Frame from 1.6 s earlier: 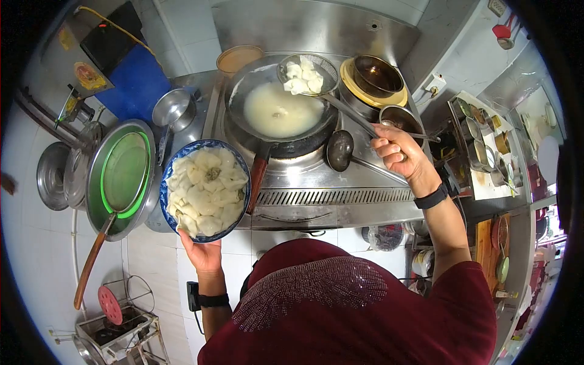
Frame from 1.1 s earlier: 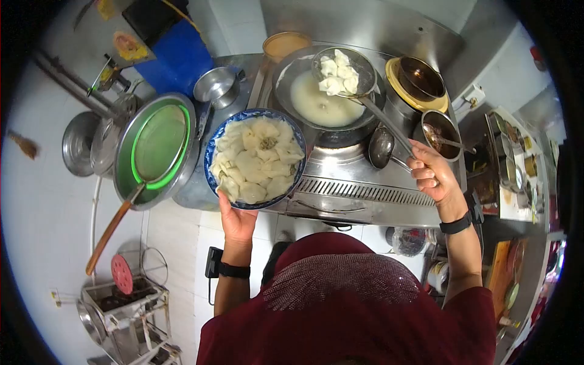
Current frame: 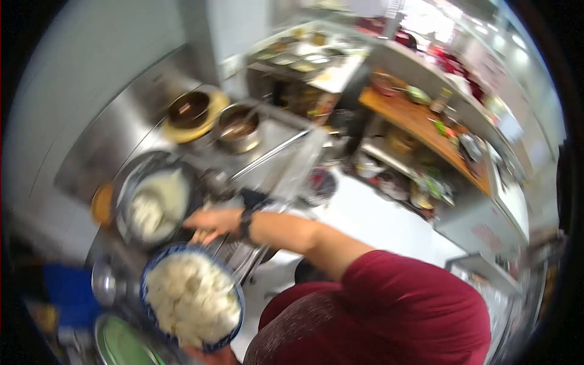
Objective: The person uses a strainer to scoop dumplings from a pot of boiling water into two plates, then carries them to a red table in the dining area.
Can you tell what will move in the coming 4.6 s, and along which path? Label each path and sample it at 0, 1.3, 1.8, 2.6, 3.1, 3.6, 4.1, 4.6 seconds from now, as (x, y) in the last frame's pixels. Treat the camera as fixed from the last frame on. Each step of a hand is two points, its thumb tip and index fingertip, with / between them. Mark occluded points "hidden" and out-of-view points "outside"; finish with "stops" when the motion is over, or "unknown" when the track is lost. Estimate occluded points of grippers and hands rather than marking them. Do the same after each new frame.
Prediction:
blue patterned plate of dumplings: (193, 297) (422, 133) (420, 133) (420, 131) (420, 129) (420, 129) (420, 129) hidden
left hand: (196, 340)/(181, 323) (420, 112)/(422, 119) (417, 117)/(417, 120) (422, 121)/(420, 125) (443, 155)/(444, 159) (451, 164)/(450, 168) (445, 162)/(446, 165) (475, 188)/(475, 191)
right hand: (192, 229)/(188, 229) (453, 133)/(447, 132) (442, 134)/(438, 131) (443, 135)/(440, 135) (469, 168)/(467, 167) (476, 180)/(474, 179) (470, 170)/(467, 168) (513, 219)/(513, 218)

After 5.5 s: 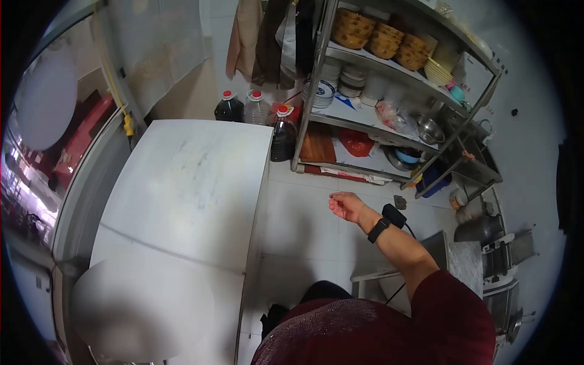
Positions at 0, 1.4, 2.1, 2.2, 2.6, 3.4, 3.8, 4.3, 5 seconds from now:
white plate with red cherry pattern: hidden hidden (337, 87) (331, 94) (311, 187) outside outside hidden hidden
left hand: (252, 292)/(252, 292) (321, 194)/(317, 197) (312, 150)/(310, 151) (312, 146)/(310, 147) (324, 205)/(312, 208) outside outside unknown
right hand: (332, 196)/(330, 197) (337, 76)/(338, 76) (348, 91)/(349, 88) (344, 96)/(344, 93) (325, 164)/(322, 163) outside unknown

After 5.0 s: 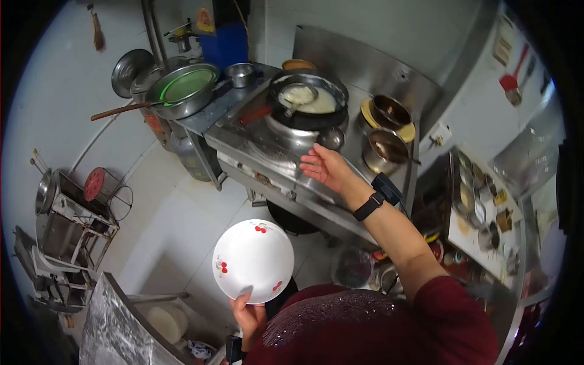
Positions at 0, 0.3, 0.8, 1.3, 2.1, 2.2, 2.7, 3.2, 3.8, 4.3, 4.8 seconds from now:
long-handled metal wire strainer: (297, 97) (297, 97) (305, 81) (308, 79) (306, 86) (311, 68) (314, 71) (298, 57) (333, 78) (314, 96) (301, 97)
white plate with red cherry pattern: (253, 261) (221, 204) (219, 132) (222, 89) (237, 88) (240, 83) (257, 77) (275, 67) (244, 80) (234, 90) (235, 89)
scoop of boiled dumplings: (297, 95) (297, 95) (304, 81) (307, 80) (303, 84) (308, 67) (312, 69) (286, 90) (245, 105) (233, 115) (233, 114)
left hand: (247, 295)/(236, 276) (215, 231)/(207, 218) (210, 150)/(206, 145) (211, 105)/(208, 97) (223, 96)/(223, 91) (227, 91)/(228, 87) (248, 81)/(250, 80) (263, 68)/(266, 70) (229, 85)/(233, 86) (217, 95)/(221, 97) (218, 94)/(224, 96)
right hand: (315, 146)/(310, 154) (292, 102)/(290, 110) (327, 97)/(326, 100) (324, 92)/(321, 96) (323, 101)/(319, 104) (328, 93)/(323, 96) (328, 103)/(325, 106) (320, 102)/(326, 95) (350, 107)/(355, 104) (347, 113)/(350, 115) (336, 113)/(332, 115)

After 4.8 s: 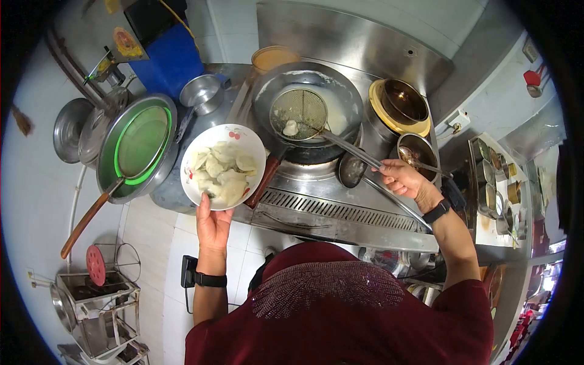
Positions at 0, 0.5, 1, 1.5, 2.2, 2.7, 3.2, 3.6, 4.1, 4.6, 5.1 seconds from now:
long-handled metal wire strainer: (304, 117) (329, 96) (269, 72) (341, 92) (309, 111) (316, 74) (296, 115) (299, 113) (321, 97) (293, 126) (310, 99)
white plate with red cherry pattern: (223, 167) (237, 145) (264, 117) (244, 143) (218, 163) (210, 173) (214, 177) (222, 175) (218, 180) (214, 185) (221, 185)
scoop of boiled dumplings: (222, 172) (236, 150) (265, 119) (244, 145) (217, 167) (209, 176) (212, 181) (219, 179) (215, 183) (212, 188) (219, 187)
single boiled dumpling: (290, 128) (314, 103) hidden hidden hidden hidden hidden hidden hidden hidden hidden
left hand: (204, 194)/(209, 181) (219, 166)/(224, 154) (248, 135)/(250, 123) (226, 168)/(232, 153) (198, 192)/(204, 178) (191, 203)/(197, 189) (196, 207)/(201, 193) (201, 205)/(206, 190) unknown
right hand: (382, 169)/(376, 171) (395, 167)/(393, 169) (403, 190)/(406, 168) (404, 155)/(406, 145) (393, 179)/(394, 169) (378, 130)/(382, 128) (371, 171)/(369, 161) (372, 172)/(368, 170) (383, 159)/(386, 149) (361, 182)/(358, 182) (363, 171)/(361, 170)

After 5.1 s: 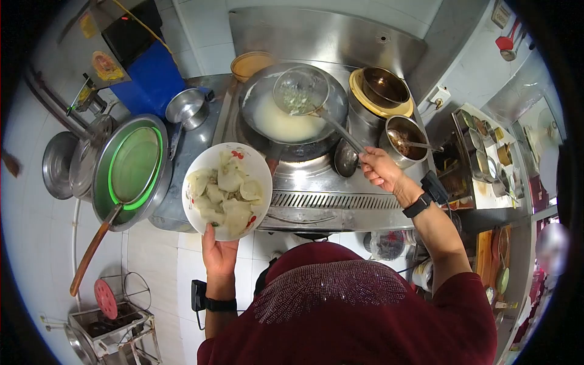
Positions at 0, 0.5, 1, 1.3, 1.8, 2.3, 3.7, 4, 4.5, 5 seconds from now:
blue patterned plate of dumplings: hidden hidden hidden hidden (488, 303) (488, 303) (491, 305) (487, 311) stops
long-handled metal wire strainer: (305, 94) (284, 91) (286, 85) (307, 86) (322, 95) hidden hidden hidden hidden hidden
white plate with red cherry pattern: (227, 192) (223, 191) (226, 197) (250, 193) (318, 187) (388, 156) (496, 278) (495, 281) (493, 285) (494, 272)
scoop of boiled dumplings: (225, 194) (220, 194) (223, 199) (247, 195) (316, 190) (385, 157) (496, 276) (495, 280) (494, 283) (495, 271)
left hand: (208, 224)/(212, 207) (204, 224)/(208, 207) (206, 229)/(211, 211) (228, 225)/(233, 206) (290, 209)/(299, 199) (382, 180)/(375, 177) (497, 275)/(493, 272) (495, 279)/(492, 274) (496, 279)/(493, 276) (499, 262)/(494, 265)
right hand: (361, 156)/(359, 156) (348, 154)/(341, 132) (349, 145)/(343, 123) (352, 149)/(345, 129) (445, 115)/(450, 105) (504, 94)/(504, 88) (478, 309)/(478, 308) (472, 321)/(472, 321) (471, 325)/(471, 322) (476, 322)/(474, 323)

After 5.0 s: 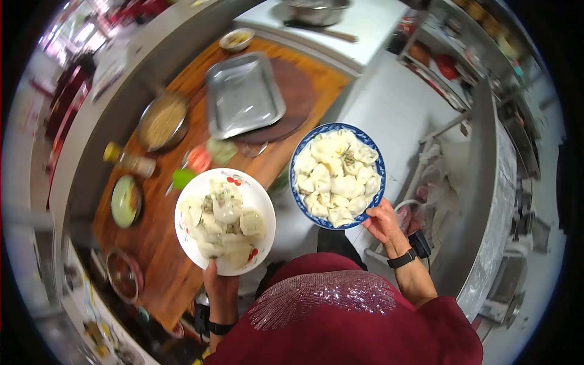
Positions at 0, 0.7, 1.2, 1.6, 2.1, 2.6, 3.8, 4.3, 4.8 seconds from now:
blue patterned plate of dumplings: (338, 176) (336, 162) (314, 63) (276, 23) (246, 10) (212, 25) (223, 24) (199, 17) (133, 35)
white plate with red cherry pattern: (224, 222) (253, 216) (240, 96) (236, 67) (221, 66) (222, 88) (222, 106) (176, 93) (120, 86)
scoop of boiled dumplings: (222, 224) (248, 219) (236, 96) (232, 68) (220, 66) (221, 89) (222, 108) (176, 95) (120, 87)
left hand: (211, 261)/(214, 238) (219, 254)/(231, 232) (217, 108)/(227, 110) (224, 76)/(225, 80) (232, 63)/(224, 76) (256, 79)/(236, 95) (231, 118)/(222, 121) (184, 98)/(181, 101) (125, 88)/(124, 91)
right hand: (368, 210)/(361, 189) (371, 204)/(362, 182) (343, 93)/(339, 87) (304, 40)/(298, 37) (269, 19)/(261, 17) (233, 27)/(223, 28) (246, 27)/(238, 23) (217, 19)/(212, 16) (149, 31)/(144, 32)

